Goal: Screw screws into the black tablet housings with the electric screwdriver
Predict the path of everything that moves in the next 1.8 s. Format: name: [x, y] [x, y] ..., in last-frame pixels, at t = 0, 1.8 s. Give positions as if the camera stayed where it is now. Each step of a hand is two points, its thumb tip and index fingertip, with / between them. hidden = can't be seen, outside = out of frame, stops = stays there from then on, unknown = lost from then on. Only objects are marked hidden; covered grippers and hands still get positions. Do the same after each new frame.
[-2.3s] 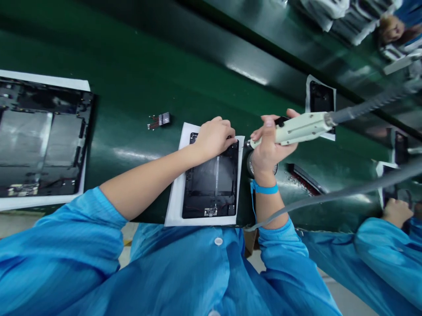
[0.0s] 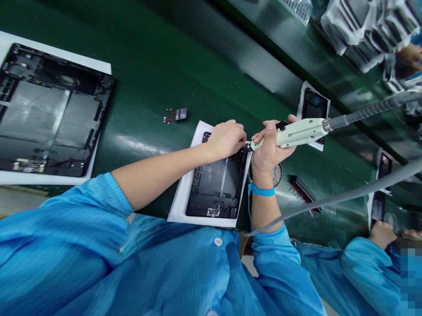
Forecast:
pale green electric screwdriver: [295, 134] [302, 154]
left hand: [240, 141]/[241, 144] [207, 151]/[201, 135]
right hand: [274, 121]/[287, 118] [288, 145]/[284, 144]

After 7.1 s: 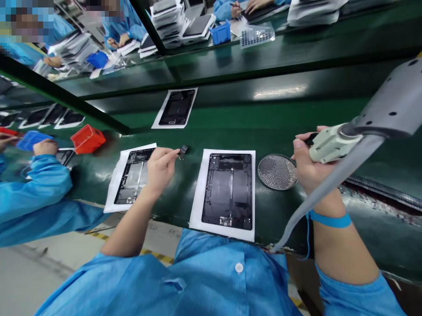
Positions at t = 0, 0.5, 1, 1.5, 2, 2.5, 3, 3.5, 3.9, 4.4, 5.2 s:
pale green electric screwdriver: hidden [325, 142] [325, 142] [325, 142] [323, 143] [323, 143] [331, 122] [321, 128] [320, 128] [306, 117] [273, 128]
left hand: [175, 155]/[180, 152] [247, 154]/[246, 157] [249, 155]/[247, 157] [256, 163]/[258, 167] [247, 162]/[253, 164] [248, 162]/[250, 166] [254, 153]/[252, 155] stops

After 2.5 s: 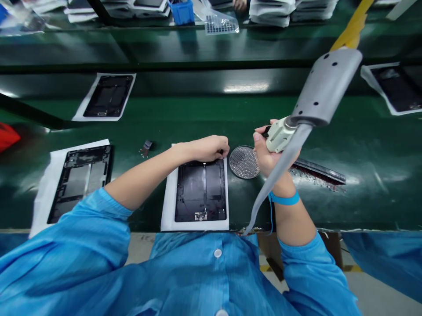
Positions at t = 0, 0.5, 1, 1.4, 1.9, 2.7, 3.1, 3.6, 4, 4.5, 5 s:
pale green electric screwdriver: [280, 135] [286, 117] [279, 122] [278, 122] [267, 112] [240, 122] [275, 120] [284, 123] [281, 122] [234, 121] [239, 121]
left hand: [220, 156]/[222, 160] [225, 147]/[224, 149] [226, 147]/[225, 149] [227, 147]/[225, 150] [227, 147]/[227, 150] [225, 147]/[227, 150] [227, 147]/[227, 149] [227, 147]/[227, 149] [227, 147]/[227, 149] [225, 147]/[228, 148] [222, 146]/[226, 149]
right hand: [254, 137]/[265, 126] [256, 119]/[271, 111] [254, 122]/[269, 116] [252, 123]/[268, 116] [238, 116]/[253, 99] [219, 126]/[231, 113] [247, 120]/[264, 109] [262, 119]/[278, 108] [258, 123]/[275, 109] [213, 122]/[229, 110] [218, 124]/[229, 111]

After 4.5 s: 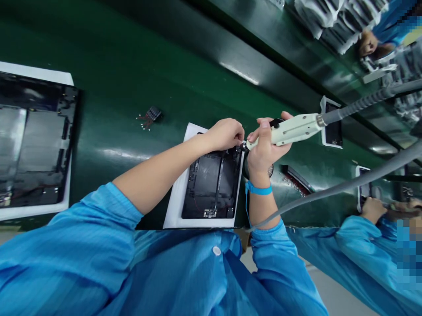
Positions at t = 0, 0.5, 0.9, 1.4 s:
pale green electric screwdriver: [290, 131] [285, 130] [275, 133] [293, 152]
left hand: [237, 142]/[240, 144] [235, 140]/[237, 144] [235, 141]/[237, 141] [184, 186]/[172, 173]
right hand: [268, 122]/[282, 115] [261, 123]/[273, 112] [258, 122]/[263, 117] [278, 145]/[285, 143]

